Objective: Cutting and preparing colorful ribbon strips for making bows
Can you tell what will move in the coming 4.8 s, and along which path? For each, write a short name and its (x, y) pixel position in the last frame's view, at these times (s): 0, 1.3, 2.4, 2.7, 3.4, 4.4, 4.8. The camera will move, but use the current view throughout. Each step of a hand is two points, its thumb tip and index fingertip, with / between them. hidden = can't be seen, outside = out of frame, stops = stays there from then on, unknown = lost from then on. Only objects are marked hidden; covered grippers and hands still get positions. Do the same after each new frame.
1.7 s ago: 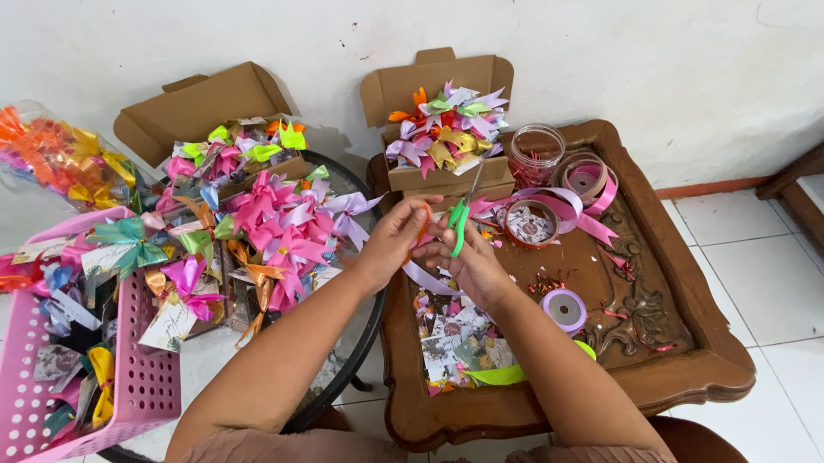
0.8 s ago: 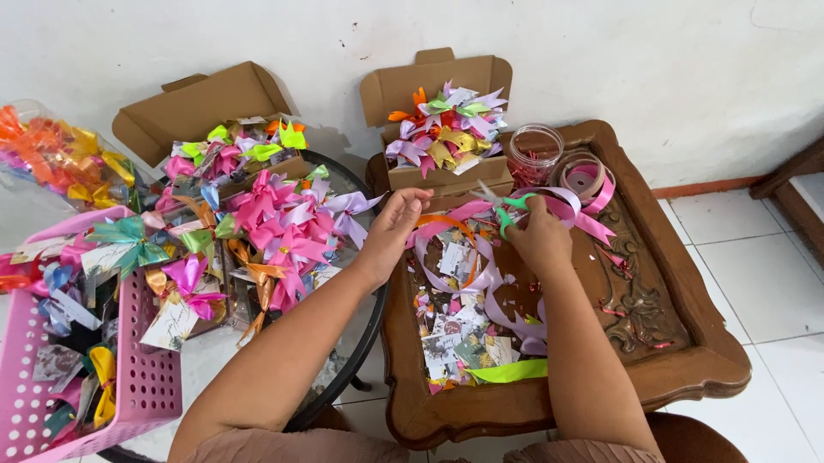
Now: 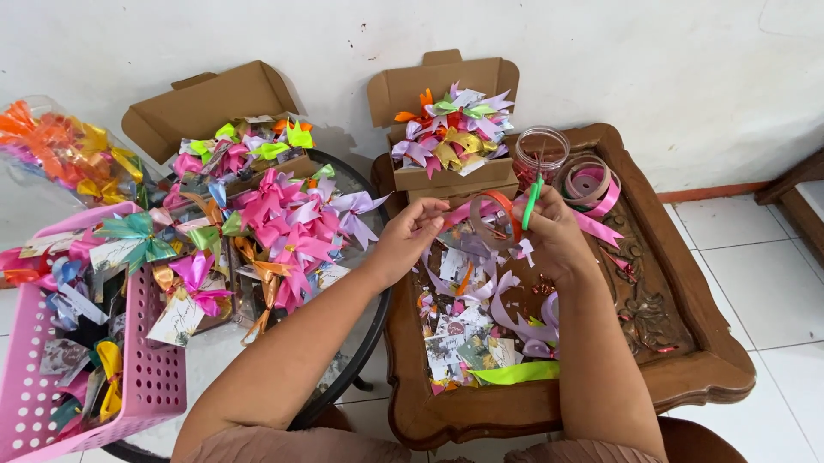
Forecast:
green-handled scissors: (533, 197) (487, 224) (494, 206) (502, 202) (506, 199) (483, 206) (488, 205)
orange ribbon roll: (494, 219) (444, 228) (457, 224) (463, 222) (468, 223) (457, 225) (460, 224)
orange ribbon strip: (444, 216) (415, 222) hidden hidden hidden (413, 227) (415, 226)
left hand: (439, 221)/(447, 207) (433, 221)/(432, 201) (438, 221)/(437, 201) (443, 219)/(440, 202) stops
right hand: (514, 211)/(529, 193) (470, 246)/(478, 217) (470, 220)/(489, 200) (479, 212)/(497, 199) (483, 207)/(499, 198) (475, 234)/(501, 203) (473, 228)/(503, 201)

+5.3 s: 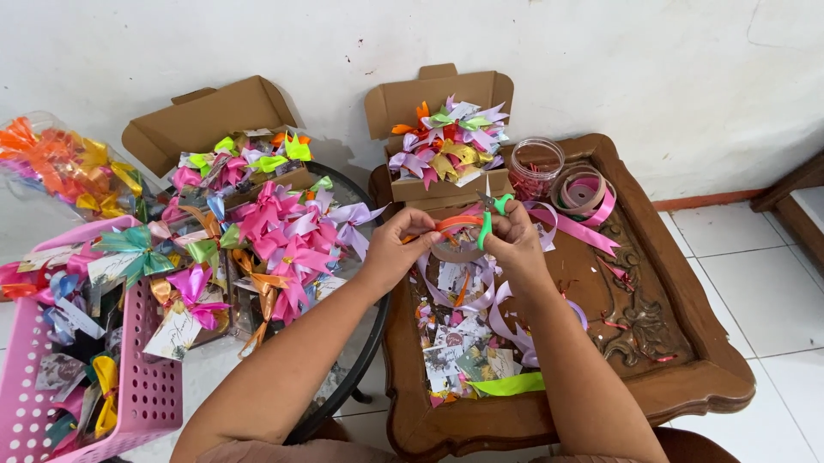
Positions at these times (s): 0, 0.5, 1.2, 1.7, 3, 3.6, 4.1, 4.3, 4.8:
green-handled scissors: (491, 211) (486, 216) (491, 209) (495, 210) (537, 204) (513, 204) (503, 223) (505, 222) (495, 231)
orange ribbon roll: (460, 238) (457, 238) (461, 243) (463, 248) (502, 232) (522, 235) (520, 245) (520, 244) hidden
orange ribbon strip: (420, 235) (416, 235) (438, 231) (447, 224) (461, 241) (422, 238) (422, 235) (423, 232) (438, 232)
left hand: (438, 236)/(433, 227) (441, 239)/(440, 221) (446, 243)/(449, 219) (438, 239)/(432, 235) (447, 249)/(453, 266) (404, 211)/(424, 231) (415, 217)/(430, 234) (420, 220)/(433, 235) (431, 229)/(437, 243)
right hand: (472, 235)/(498, 213) (464, 240)/(492, 214) (473, 232)/(494, 211) (477, 228)/(495, 212) (520, 206)/(532, 199) (504, 230)/(524, 211) (504, 248)/(523, 240) (506, 245)/(525, 236) (498, 250)/(518, 238)

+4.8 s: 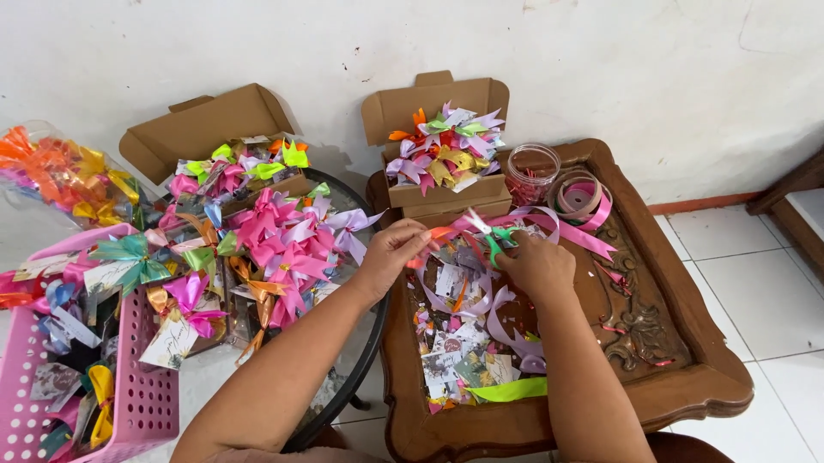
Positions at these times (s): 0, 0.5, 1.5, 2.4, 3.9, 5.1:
green-handled scissors: (492, 235) (496, 238) (503, 249) (497, 247) (505, 241) (505, 241)
orange ribbon strip: (435, 237) (439, 229) (454, 223) (462, 228) (431, 242) (419, 226)
lavender ribbon strip: (443, 305) (443, 305) (443, 305) (443, 305) (443, 305) (416, 277)
left hand: (429, 234)/(435, 248) (424, 232)/(434, 224) (426, 235)/(438, 212) (429, 235)/(439, 228) (431, 236)/(422, 208) (425, 226)/(426, 219)
right hand: (496, 255)/(515, 242) (501, 254)/(519, 237) (508, 263)/(507, 258) (510, 266)/(506, 263) (450, 260)/(450, 273) (411, 281)/(413, 290)

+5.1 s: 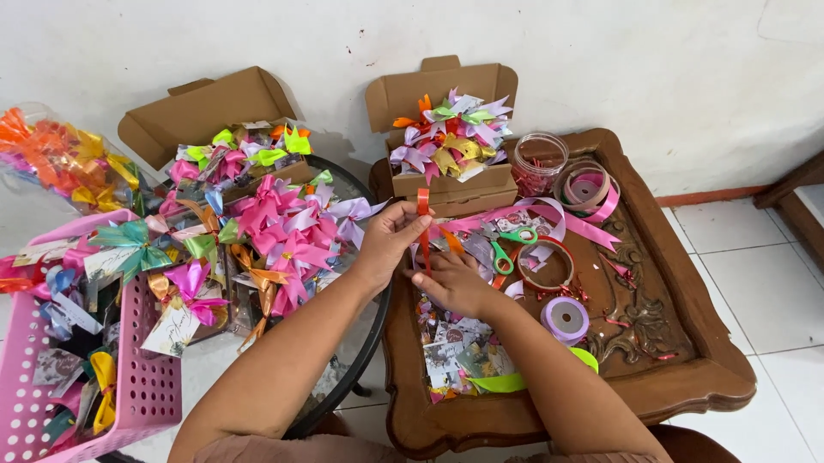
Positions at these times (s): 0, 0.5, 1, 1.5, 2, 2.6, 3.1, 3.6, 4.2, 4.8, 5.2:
orange ribbon strip: (424, 219) (424, 223) (435, 235) (439, 261) (439, 263) (439, 268) (442, 270) (415, 210) (409, 202) (408, 202) (396, 203)
lavender ribbon strip: (420, 270) (483, 207) (460, 256) (461, 259) (460, 261) (461, 263) (455, 265) (434, 229) (425, 224) stops
left hand: (429, 218)/(430, 211) (429, 214)/(429, 210) (441, 234)/(440, 227) (438, 240)/(442, 238) (437, 243)/(442, 241) (441, 246)/(444, 239) (440, 232)/(438, 247) (418, 214)/(420, 231) (440, 225)/(445, 233) (439, 236)/(442, 234) (437, 226)/(438, 220)
right hand: (414, 273)/(416, 282) (495, 207)/(488, 207) (450, 240)/(457, 219) (448, 236)/(454, 232) (442, 237)/(449, 235) (443, 237)/(452, 234) (440, 240)/(453, 222) (439, 249)/(446, 257) (438, 249)/(447, 260) (442, 247)/(449, 252) (452, 247)/(457, 241)

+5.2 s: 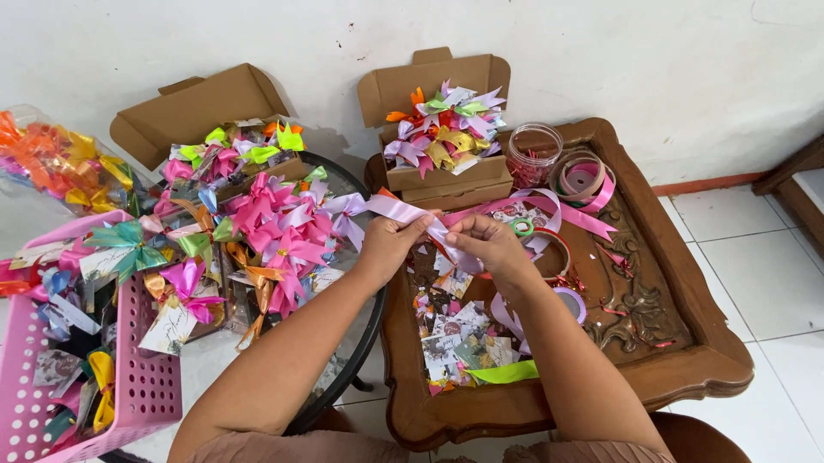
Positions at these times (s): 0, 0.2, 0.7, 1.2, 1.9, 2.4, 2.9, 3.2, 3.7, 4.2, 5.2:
green-handled scissors: (518, 226) (518, 226) (518, 226) (518, 226) (518, 226) (518, 226) (518, 226) (518, 226) (486, 237) (483, 234) (479, 234)
orange ribbon strip: (389, 195) (390, 194) (434, 217) (414, 218) (378, 196) (396, 208) (414, 220) (448, 210) (445, 235) stops
lavender ribbon strip: (418, 217) (419, 218) (416, 214) (434, 221) (417, 202) (416, 215) (432, 214) (436, 209) (415, 210) stops
left hand: (432, 219)/(433, 213) (430, 217)/(435, 212) (423, 217)/(430, 214) (440, 236)/(441, 230) (424, 213)/(422, 198) (427, 217)/(426, 226) (450, 249)/(442, 256) (445, 236)/(442, 240) (428, 225)/(428, 225) (424, 222)/(425, 231) (426, 222)/(427, 232)
right hand: (447, 239)/(452, 233) (438, 247)/(445, 229) (436, 256)/(437, 250) (435, 251)/(438, 251) (449, 251)/(448, 252) (447, 247)/(446, 250) (452, 239)/(448, 241) (444, 240)/(442, 248) (489, 230)/(501, 231) (485, 241)/(505, 233) (485, 248)/(504, 242)

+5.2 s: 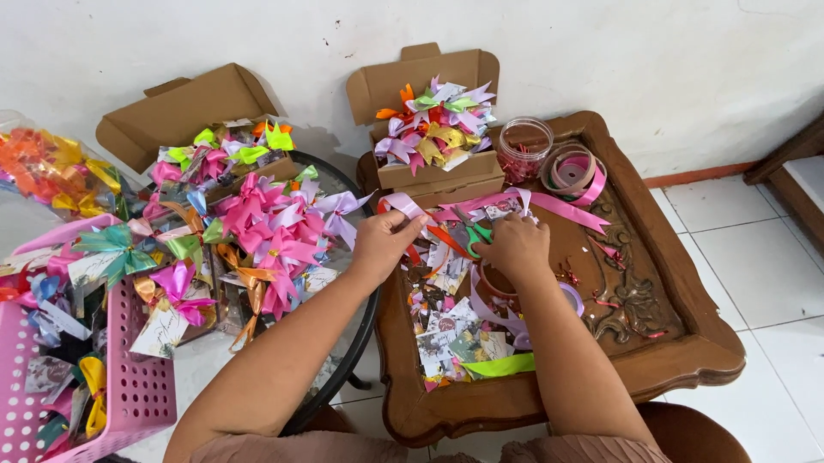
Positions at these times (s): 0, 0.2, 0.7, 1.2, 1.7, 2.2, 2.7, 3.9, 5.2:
green-handled scissors: (472, 231) (475, 233) (482, 226) (469, 219) (398, 264) (406, 256) (410, 250) stops
orange ribbon strip: (440, 235) (440, 235) (436, 234) (429, 224) (421, 215) (423, 218) (429, 222) (429, 221) (403, 216)
lavender ribbon strip: (407, 207) (406, 207) (402, 205) (391, 199) (379, 195) (381, 198) stops
left hand: (418, 220)/(420, 231) (418, 221)/(419, 233) (414, 219)/(412, 235) (403, 209)/(407, 221) (390, 199)/(392, 212) (391, 202)/(390, 216) stops
right hand: (479, 245)/(499, 239) (485, 245)/(499, 239) (504, 236)/(507, 230) (466, 245)/(482, 240) (389, 272)/(388, 292) (396, 262)/(390, 281) stops

